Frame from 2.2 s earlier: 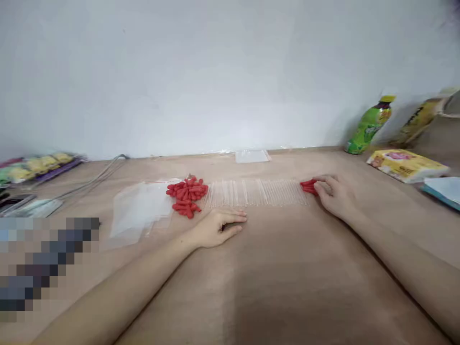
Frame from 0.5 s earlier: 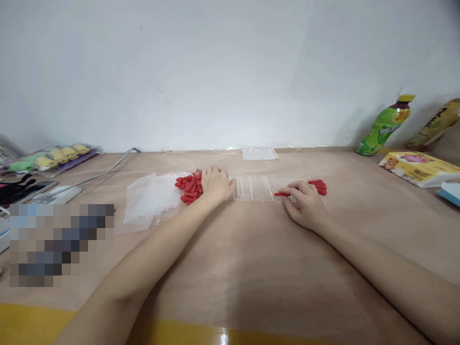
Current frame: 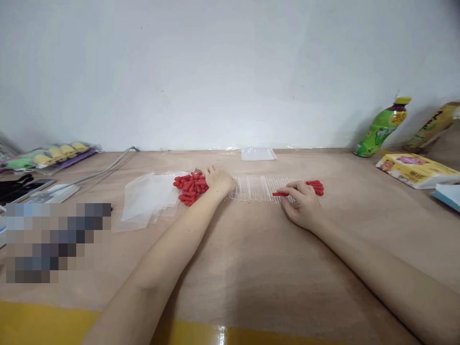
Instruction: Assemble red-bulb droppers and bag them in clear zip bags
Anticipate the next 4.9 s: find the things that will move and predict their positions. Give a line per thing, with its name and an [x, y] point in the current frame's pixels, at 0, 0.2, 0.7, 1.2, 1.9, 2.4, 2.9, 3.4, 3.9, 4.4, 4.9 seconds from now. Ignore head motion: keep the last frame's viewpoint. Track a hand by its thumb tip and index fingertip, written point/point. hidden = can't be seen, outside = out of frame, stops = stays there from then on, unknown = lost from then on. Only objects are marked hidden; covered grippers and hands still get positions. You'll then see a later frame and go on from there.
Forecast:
red rubber bulb: [281, 194] [281, 193] [279, 194] [269, 206] [269, 206] [267, 207] [265, 207] [263, 210] [268, 206] [268, 207] [290, 162]
clear glass dropper tube: hidden hidden [248, 198] [252, 205] [253, 206] [253, 206] [251, 205] [252, 208] [251, 205] [251, 207] [284, 183]
left hand: [232, 179]/[222, 178] [231, 180]/[223, 178] [248, 200]/[251, 202] [246, 207]/[253, 205] [247, 209]/[257, 205] [245, 208]/[255, 203] [249, 209]/[250, 206] [251, 210]/[254, 209] [249, 210]/[250, 206] [249, 209]/[253, 207] [247, 204]/[247, 194]
right hand: [285, 197]/[279, 193] [285, 197]/[278, 193] [279, 197]/[274, 192] [269, 209]/[261, 206] [266, 208]/[262, 208] [265, 210]/[261, 209] [264, 210]/[259, 207] [261, 212]/[257, 212] [267, 210]/[263, 207] [266, 210]/[259, 209] [285, 158]/[281, 159]

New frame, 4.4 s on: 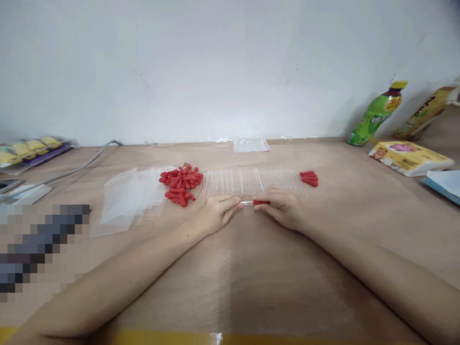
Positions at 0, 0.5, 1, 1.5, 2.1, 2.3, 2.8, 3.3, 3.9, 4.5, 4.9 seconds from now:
red rubber bulb: [261, 202] [284, 153] [269, 170] stops
clear glass dropper tube: [243, 203] [278, 176] [273, 185] stops
red rubber bulb: hidden hidden hidden [307, 174] [311, 156] [300, 148] [265, 201] [264, 205] [262, 210] [260, 211] [265, 206]
clear glass dropper tube: hidden hidden hidden hidden hidden [250, 176] [242, 199] [246, 204] stops
left hand: [241, 206]/[245, 203] [239, 199]/[239, 189] [239, 200]/[238, 194] [243, 180]/[235, 181] [244, 168]/[236, 170] [247, 177]/[244, 180] [237, 201]/[242, 200] [239, 207]/[246, 204] [236, 210]/[247, 209] [240, 212]/[247, 210] [240, 210]/[246, 206]
right hand: [259, 206]/[252, 204] [278, 149]/[274, 151] [271, 162]/[276, 160] [307, 174]/[303, 175] [309, 160]/[311, 158] [297, 155]/[292, 151] [265, 203]/[258, 201] [258, 210]/[254, 208] [261, 213]/[254, 215] [259, 214]/[253, 214] [261, 209]/[257, 211]

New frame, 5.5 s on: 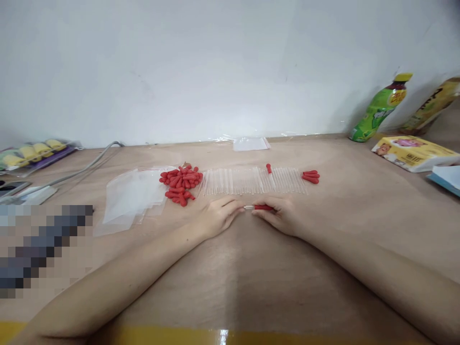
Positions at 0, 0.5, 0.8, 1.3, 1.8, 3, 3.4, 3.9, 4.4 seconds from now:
red rubber bulb: [263, 207] [262, 206] [263, 207] [289, 155] [273, 165] [276, 168] stops
clear glass dropper tube: [245, 208] [245, 207] [246, 208] [270, 175] [277, 183] [281, 184] stops
red rubber bulb: hidden hidden hidden hidden hidden [308, 167] [286, 159] [266, 202] [264, 205]
clear glass dropper tube: hidden hidden hidden hidden hidden hidden [245, 171] [246, 201] [247, 205]
left hand: [242, 211]/[246, 207] [241, 210]/[246, 206] [242, 211]/[246, 207] [243, 210]/[248, 196] [241, 209]/[246, 201] [229, 177]/[223, 177] [242, 176]/[240, 177] [235, 205]/[243, 203] [236, 207]/[242, 210]
right hand: [255, 212]/[253, 210] [259, 210]/[255, 210] [258, 210]/[254, 210] [279, 159]/[279, 150] [266, 170]/[272, 159] [305, 170]/[309, 170] [280, 165]/[277, 161] [265, 204]/[257, 202] [263, 208]/[255, 206]

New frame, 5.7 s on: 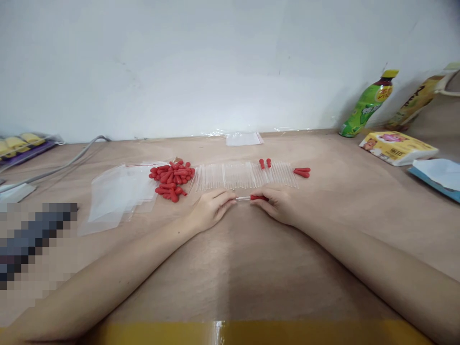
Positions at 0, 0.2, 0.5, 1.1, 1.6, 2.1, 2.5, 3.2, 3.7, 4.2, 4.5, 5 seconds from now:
red rubber bulb: [257, 197] [257, 201] [254, 204] [282, 151] [272, 158] [273, 163] stops
clear glass dropper tube: [241, 198] [241, 200] [241, 204] [267, 175] [275, 177] stops
red rubber bulb: [303, 170] [303, 170] [303, 170] hidden hidden [303, 170] [307, 164] [262, 188] [255, 198] [256, 201] [257, 203] [260, 198]
clear glass dropper tube: hidden hidden hidden hidden hidden hidden hidden [236, 187] [238, 197] [239, 201] [240, 202] [241, 198]
left hand: [234, 202]/[240, 199] [236, 204]/[240, 202] [238, 206]/[241, 204] [235, 198]/[229, 171] [233, 200]/[231, 173] [222, 175]/[219, 175] [225, 170]/[217, 168] [230, 194]/[232, 188] [233, 201]/[235, 197] [233, 203]/[239, 201] [234, 205]/[241, 203] [235, 203]/[236, 199]
right hand: [256, 200]/[251, 200] [254, 203]/[250, 203] [251, 206]/[247, 206] [278, 158]/[277, 149] [269, 163]/[269, 157] [299, 165]/[301, 167] [297, 170]/[301, 172] [259, 190]/[253, 189] [254, 201]/[247, 200] [254, 204]/[248, 203] [253, 206]/[249, 207] [254, 200]/[254, 199]

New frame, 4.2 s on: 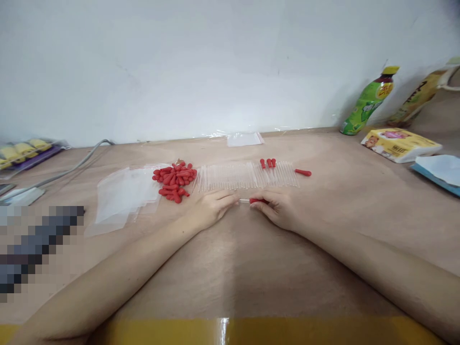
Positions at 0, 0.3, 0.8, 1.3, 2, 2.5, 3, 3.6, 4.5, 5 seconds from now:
red rubber bulb: [257, 200] [258, 203] [262, 198] [260, 201] [264, 184] [284, 153] [282, 163] stops
clear glass dropper tube: [241, 200] [242, 202] [242, 198] [243, 201] [244, 191] [284, 174] [282, 178] stops
red rubber bulb: [303, 172] [303, 172] [303, 172] [303, 172] [303, 172] [303, 172] [303, 172] [305, 166] [274, 179] [260, 201]
left hand: [235, 203]/[241, 201] [236, 205]/[242, 203] [237, 203]/[238, 199] [240, 206]/[241, 202] [242, 203]/[243, 189] [236, 196]/[237, 180] [234, 194]/[232, 188] [257, 168]/[244, 168] [238, 196]/[240, 197] [238, 203]/[241, 203]
right hand: [255, 203]/[250, 203] [255, 205]/[250, 206] [256, 199]/[256, 198] [254, 202]/[252, 202] [259, 187]/[260, 178] [284, 161]/[281, 160] [297, 165]/[302, 166] [301, 171]/[304, 170] [275, 180]/[271, 176] [261, 204]/[254, 202]

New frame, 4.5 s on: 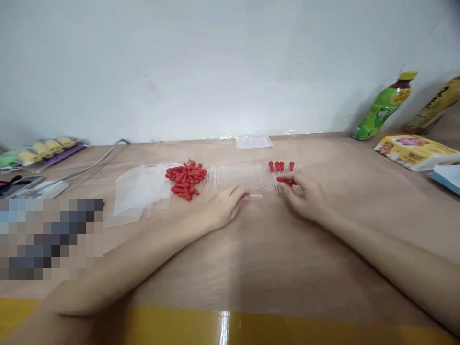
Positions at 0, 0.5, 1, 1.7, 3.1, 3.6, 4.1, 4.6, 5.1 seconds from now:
red rubber bulb: [285, 180] [271, 201] [270, 204] [270, 204] [311, 162] [301, 167] stops
clear glass dropper tube: [252, 196] [252, 201] [254, 204] [252, 204] [311, 180] [305, 182] stops
clear glass dropper tube: hidden [324, 181] [324, 181] [324, 181] hidden hidden hidden [257, 196] [257, 197]
left hand: [247, 196]/[248, 197] [246, 203]/[249, 203] [248, 206]/[249, 212] [248, 206]/[248, 205] [253, 209]/[255, 207] [252, 210]/[255, 208] [252, 209]/[254, 206] [202, 173]/[200, 171] [201, 170]/[201, 170]
right hand: [284, 182]/[279, 179] [269, 205]/[262, 203] [268, 208]/[261, 208] [265, 207]/[264, 208] [306, 166]/[308, 162] unknown

